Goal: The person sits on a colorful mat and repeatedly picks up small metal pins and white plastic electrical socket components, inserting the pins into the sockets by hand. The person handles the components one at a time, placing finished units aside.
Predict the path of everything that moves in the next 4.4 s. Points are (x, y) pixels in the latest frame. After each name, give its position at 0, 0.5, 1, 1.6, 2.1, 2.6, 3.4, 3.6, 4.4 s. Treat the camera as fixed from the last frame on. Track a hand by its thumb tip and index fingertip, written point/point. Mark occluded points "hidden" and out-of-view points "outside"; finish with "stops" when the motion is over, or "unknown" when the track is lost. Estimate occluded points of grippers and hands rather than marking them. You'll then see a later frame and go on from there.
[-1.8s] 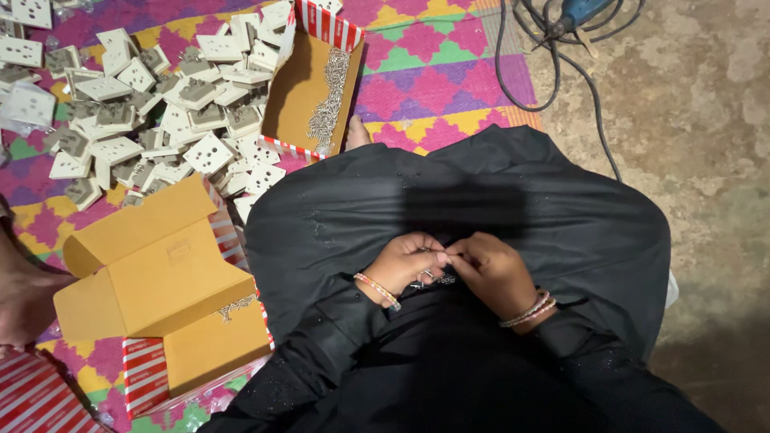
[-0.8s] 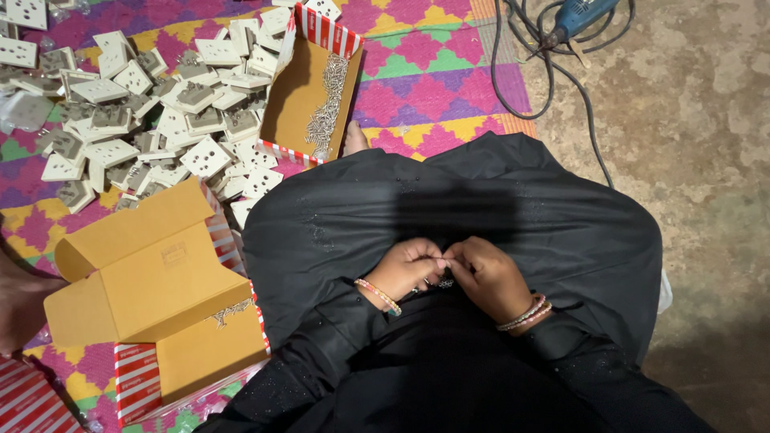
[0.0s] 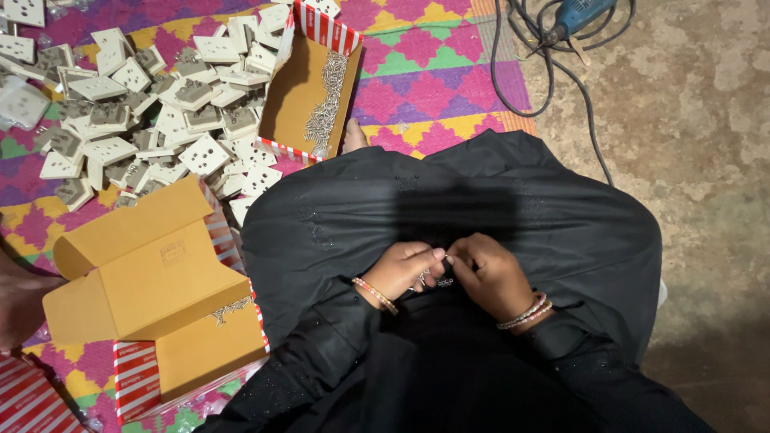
small metal screw: (448, 257) (447, 252) (473, 252) hidden hidden hidden hidden hidden hidden
left hand: (439, 251)/(442, 266) (435, 249)/(441, 251) (427, 234)/(440, 247) (431, 239)/(440, 252) (433, 250)/(438, 262) (435, 250)/(436, 262) (434, 244)/(439, 259) (432, 239)/(435, 255) (432, 236)/(443, 258)
right hand: (453, 259)/(454, 252) (455, 256)/(458, 253) (470, 253)/(460, 243) (447, 257)/(451, 255) (447, 261)/(448, 255) (446, 262)/(449, 256) (454, 256)/(457, 251) (457, 255)/(459, 250) (441, 268)/(442, 263)

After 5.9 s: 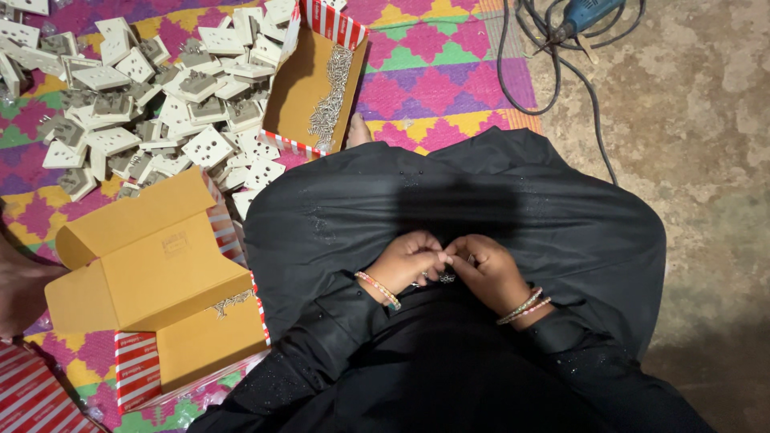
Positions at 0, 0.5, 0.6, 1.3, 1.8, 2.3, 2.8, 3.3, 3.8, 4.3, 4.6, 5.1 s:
handful of small metal screws: (423, 275) (424, 276) (424, 272) (422, 270) (413, 254) (408, 249) (423, 273) (423, 278) (421, 276) (421, 278) (421, 278) (416, 274)
small metal screw: (444, 253) (444, 253) (444, 257) (448, 250) (479, 251) hidden hidden hidden hidden hidden hidden hidden
small metal screw: hidden hidden hidden hidden hidden (413, 284) (453, 254) (443, 256) stops
left hand: (441, 255)/(441, 257) (441, 255)/(440, 255) (440, 251)/(443, 259) (435, 244)/(440, 252) (416, 225)/(428, 233) (410, 219)/(423, 226) (442, 252)/(446, 254) (439, 256)/(439, 260) (436, 253)/(439, 258) (438, 256)/(437, 259) (439, 255)/(439, 259) (430, 251)/(436, 259)
right hand: (449, 259)/(449, 254) (448, 260)/(451, 254) (449, 260)/(450, 254) (456, 254)/(458, 250) (479, 243)/(475, 236) (423, 289)/(423, 285) (449, 257)/(452, 252) (448, 264)/(452, 258) stops

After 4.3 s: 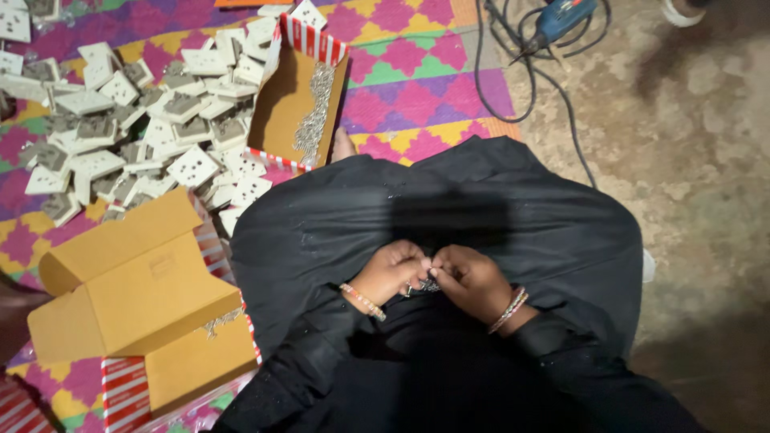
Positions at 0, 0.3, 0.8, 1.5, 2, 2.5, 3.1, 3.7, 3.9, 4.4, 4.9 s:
handful of small metal screws: (409, 286) (408, 287) (403, 283) (405, 277) (395, 261) (398, 261) (396, 260) (396, 261) (397, 261) (403, 258) (406, 264)
left hand: (424, 264)/(424, 267) (425, 263)/(426, 267) (416, 259)/(423, 267) (420, 251)/(422, 263) (394, 226)/(406, 240) (399, 228)/(410, 243) (396, 227)/(408, 241) (398, 228)/(409, 243) (399, 229)/(409, 243) (426, 260)/(425, 258) (430, 267)/(429, 265)
right hand: (435, 270)/(438, 268) (435, 272)/(438, 269) (436, 271)/(438, 268) (443, 270)/(445, 264) (426, 285)/(422, 278) (417, 284)/(414, 276) (423, 294)/(424, 280) (417, 291)/(422, 278) (418, 286)/(423, 280) (430, 267)/(434, 262) (434, 267)/(436, 262)

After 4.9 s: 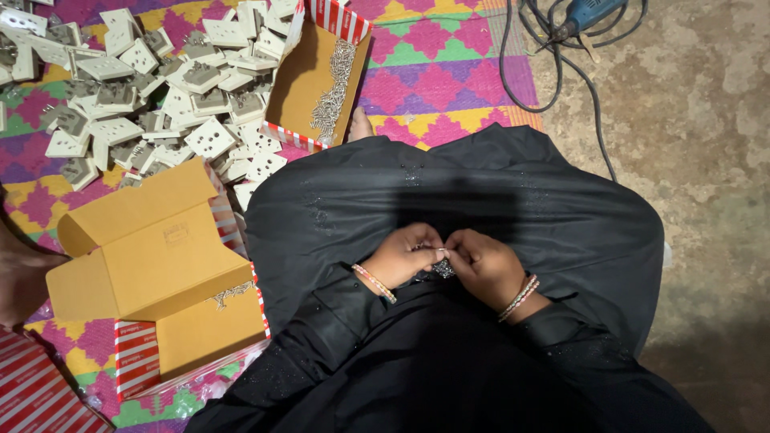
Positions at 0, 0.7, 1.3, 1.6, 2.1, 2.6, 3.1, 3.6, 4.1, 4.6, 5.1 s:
left hand: (443, 251)/(442, 249) (438, 245)/(435, 247) (437, 238)/(436, 253) (437, 235)/(436, 253) (430, 223)/(435, 237) (428, 222)/(434, 236) (441, 246)/(442, 248) (435, 243)/(438, 247) (442, 247)/(439, 249) (433, 237)/(437, 245) (436, 238)/(437, 251)

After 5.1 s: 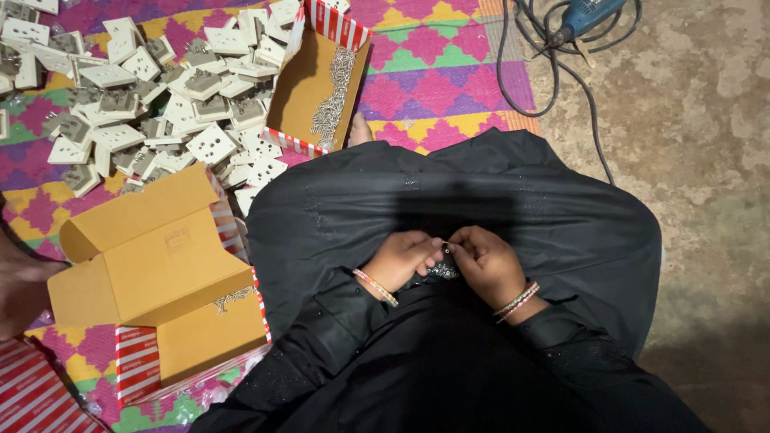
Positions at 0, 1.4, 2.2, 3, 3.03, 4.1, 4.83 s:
right hand: (452, 246)/(455, 243) (438, 262)/(441, 260) (443, 255)/(441, 244) (448, 254)/(446, 252) (447, 254)/(446, 250) (447, 250)/(447, 245) (453, 247)/(453, 243)

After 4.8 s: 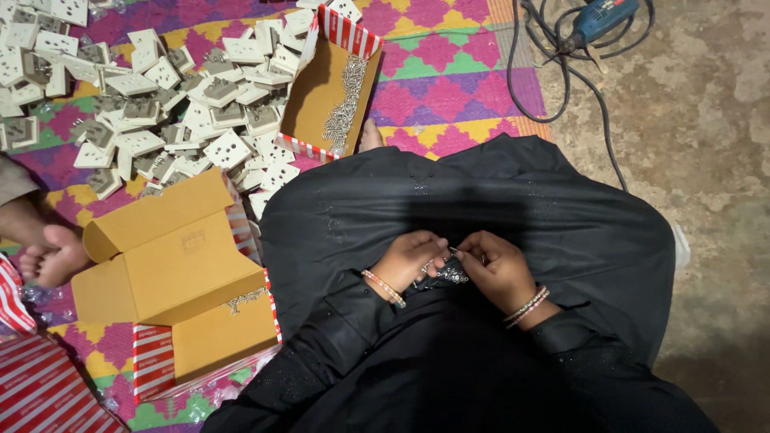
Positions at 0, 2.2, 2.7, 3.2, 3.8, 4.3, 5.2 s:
handful of small metal screws: (427, 266) hidden hidden (426, 227) (423, 227) (415, 241) (413, 263)
left hand: (442, 242)/(445, 252) (443, 199)/(443, 216) (437, 201)/(439, 201) (441, 207)/(445, 209) (437, 204)/(440, 211) (424, 213)/(425, 225) (430, 235)/(435, 247)

